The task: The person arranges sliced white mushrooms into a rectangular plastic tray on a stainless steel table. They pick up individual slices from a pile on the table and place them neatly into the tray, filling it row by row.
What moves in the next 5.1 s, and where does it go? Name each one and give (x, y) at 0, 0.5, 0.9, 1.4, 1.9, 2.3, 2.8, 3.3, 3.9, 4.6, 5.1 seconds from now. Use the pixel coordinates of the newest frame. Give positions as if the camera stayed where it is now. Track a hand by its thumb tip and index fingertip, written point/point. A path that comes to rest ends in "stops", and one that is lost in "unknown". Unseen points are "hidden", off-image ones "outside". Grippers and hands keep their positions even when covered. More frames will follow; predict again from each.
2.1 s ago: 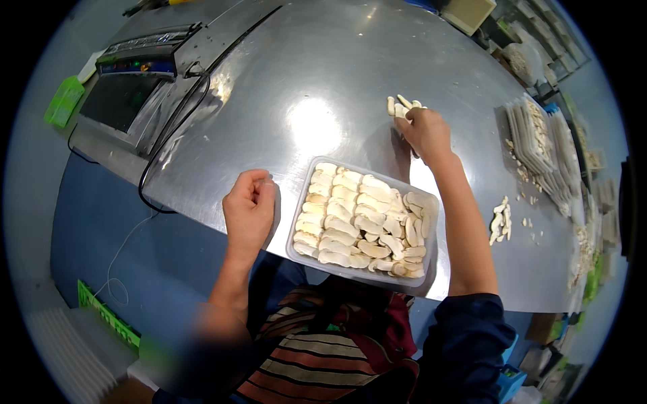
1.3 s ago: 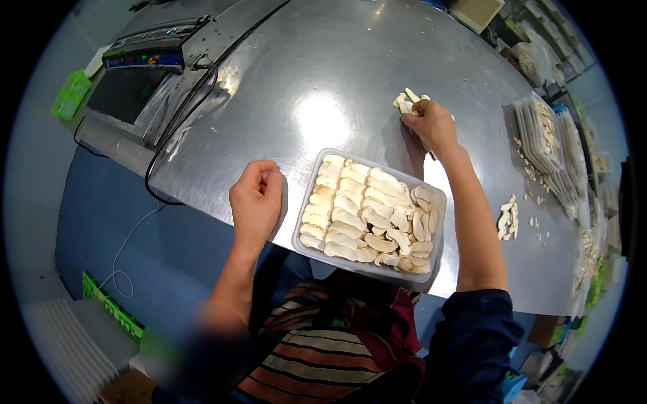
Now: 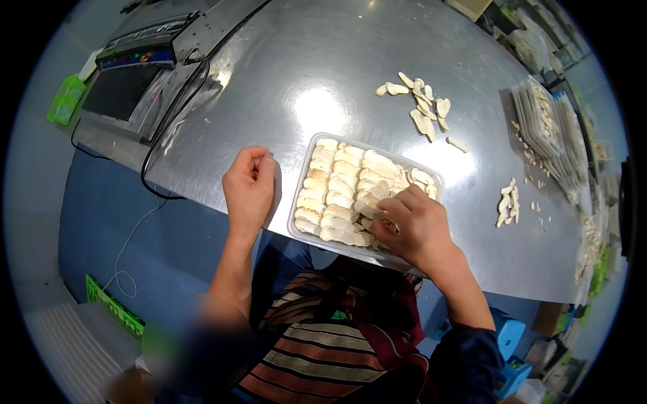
white mushroom slice: (418, 121) (418, 117) (412, 118) (399, 150) (366, 217) (365, 217) (365, 217) hidden hidden hidden hidden
white mushroom slice: (429, 129) (429, 129) (429, 129) (429, 129) (429, 129) (429, 129) (407, 168) (365, 226) stops
white mushroom slice: (442, 108) (442, 108) (442, 108) (442, 108) (442, 108) (442, 108) (442, 108) (442, 108) (442, 104) (462, 171) (455, 184)
curved white mushroom slice: hidden hidden hidden hidden hidden hidden hidden (448, 109) (449, 103) (447, 146) (447, 146)
right hand: (387, 214)/(391, 211) (420, 130)/(429, 130) (416, 131)/(425, 132) (410, 170)/(416, 160) (379, 230)/(387, 218) (437, 155)/(446, 154) (415, 181)/(421, 171) (374, 238)/(380, 229) (441, 113)/(448, 125) (465, 174)/(466, 171) (459, 192)/(464, 188)

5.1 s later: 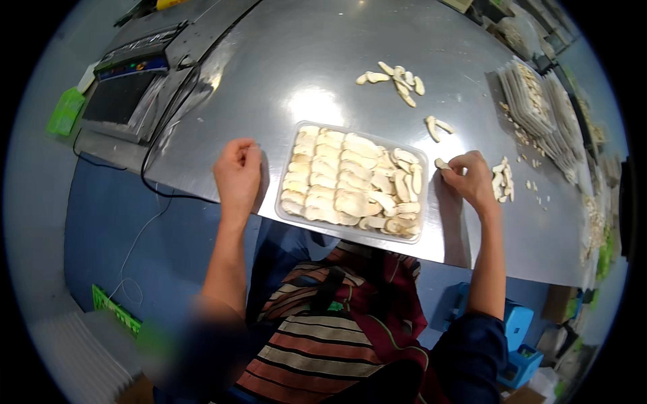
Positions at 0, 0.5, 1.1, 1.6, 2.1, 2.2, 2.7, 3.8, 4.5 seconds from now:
white mushroom slice: (443, 165) (351, 218) (343, 218) stops
curved white mushroom slice: (432, 128) (432, 128) (432, 128) (437, 147) (431, 150) stops
white mushroom slice: hidden hidden hidden hidden (405, 96) (408, 98) (456, 134) (385, 154) (377, 157)
left hand: (255, 147)/(256, 145) (256, 147)/(257, 144) (266, 159)/(268, 152) (279, 162)/(281, 157) (279, 165)/(279, 157) (278, 166)/(278, 159) (273, 165)/(275, 157) (251, 143)/(248, 138) (238, 146)/(238, 140)
right hand: (449, 173)/(454, 169) (367, 225)/(371, 215) (457, 156)/(459, 156) (441, 160)/(445, 163) (406, 88)/(415, 97) (402, 87)/(410, 95) (458, 146)/(453, 155) (394, 162)/(394, 177) (437, 167)/(441, 157)

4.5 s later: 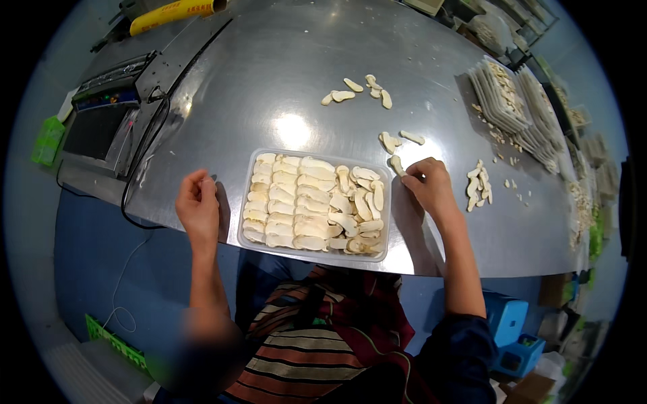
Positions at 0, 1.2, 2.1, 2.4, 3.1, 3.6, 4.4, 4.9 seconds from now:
curved white mushroom slice: (397, 165) (337, 198) (343, 166) stops
white mushroom slice: (386, 142) (386, 142) (386, 142) (386, 139) (345, 175) stops
white mushroom slice: (395, 141) (395, 141) (395, 141) (395, 141) (395, 141) (395, 141) (387, 140) (342, 187)
left hand: (208, 178)/(208, 172) (290, 203)/(298, 206) (210, 181)/(212, 183) stops
right hand: (407, 180)/(411, 169) (359, 209)/(366, 204) (400, 162)/(405, 158) (389, 147)/(398, 148) (362, 180)/(363, 169) (363, 180)/(363, 166) (393, 145)/(398, 143) (355, 195)/(358, 187)

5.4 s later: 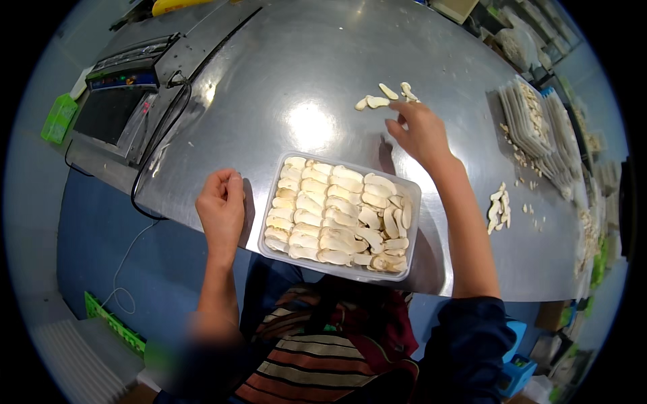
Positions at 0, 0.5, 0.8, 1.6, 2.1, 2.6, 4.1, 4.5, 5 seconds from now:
broad white mushroom slice: (377, 101) (389, 120) (382, 171) (371, 212) stops
narrow white mushroom slice: (361, 103) (361, 103) (361, 103) (361, 103) (361, 103) (383, 119) (417, 170) stops
long white mushroom slice: (420, 110) (420, 110) (420, 110) (420, 110) (420, 110) (420, 110) (433, 193) (364, 272) (364, 263)
left hand: (236, 176)/(237, 174) (235, 177)/(237, 175) (234, 176)/(236, 175) (235, 174)/(237, 173) (234, 176)/(236, 174) (235, 176)/(237, 175) (227, 176)/(230, 175) (353, 266)/(350, 283) (348, 256)/(349, 266)
right hand: (393, 123)/(394, 110) (396, 129)/(402, 128) (394, 181)/(399, 172) (383, 219)/(388, 212) (399, 194)/(406, 184) (383, 122)/(386, 124) (439, 199)/(441, 194) (375, 281)/(374, 272) (372, 276)/(383, 265)

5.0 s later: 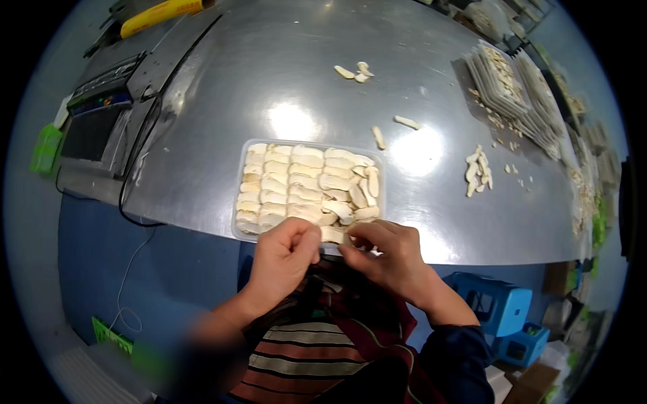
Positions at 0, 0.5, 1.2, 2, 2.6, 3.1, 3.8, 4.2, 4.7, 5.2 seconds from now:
narrow white mushroom slice: (378, 137) (378, 137) (378, 137) (378, 137) (385, 139) (415, 180) stops
long white mushroom slice: (333, 234) (337, 198) (338, 193) stops
left hand: (315, 229)/(319, 239) (254, 196)/(257, 191) (200, 170)/(202, 168) (201, 170)/(202, 167) (203, 169)/(204, 166) (204, 168)/(205, 166) (206, 169)/(205, 166) (162, 161)/(161, 157) (115, 125)/(115, 126) (319, 254)/(316, 247)
right hand: (345, 248)/(354, 235) (351, 209)/(359, 203) (397, 143)/(402, 146) (372, 175)/(376, 165) (389, 142)/(397, 142) (428, 186)/(426, 173) (346, 200)/(349, 191) (409, 190)/(416, 194) (421, 215)/(423, 213) (347, 259)/(345, 234)

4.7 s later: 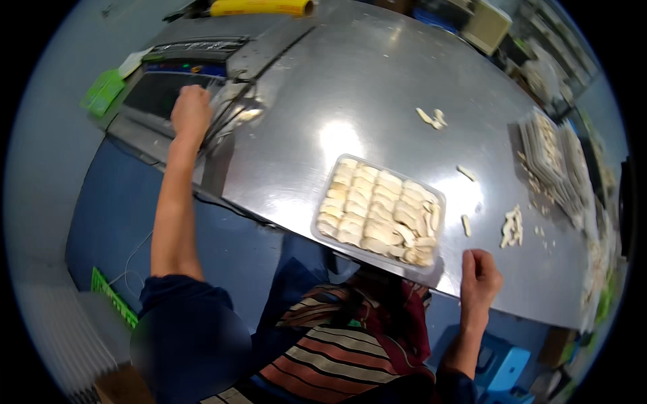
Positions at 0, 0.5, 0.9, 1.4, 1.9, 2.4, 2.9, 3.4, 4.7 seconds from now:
metal tweezers: hidden (433, 267) (452, 220) (439, 205) (453, 194) (494, 219) (488, 228) (482, 231) (482, 231)
narrow white mushroom slice: (466, 225) (466, 225) (466, 225) (466, 225) (466, 225) (466, 225) (466, 225) (463, 229) (409, 229)
long white mushroom slice: (406, 218) (406, 218) (406, 218) (407, 221) (427, 199) (456, 160) stops
left hand: (205, 95)/(203, 96) (395, 266)/(393, 260) (253, 157)/(252, 155) stops
right hand: (468, 256)/(470, 255) (411, 277)/(414, 255) (435, 233)/(446, 239) (431, 229)/(445, 237) (454, 208)/(465, 218) (491, 229)/(494, 237) (473, 232)/(481, 228) (468, 238)/(471, 238) (418, 239)/(425, 239)

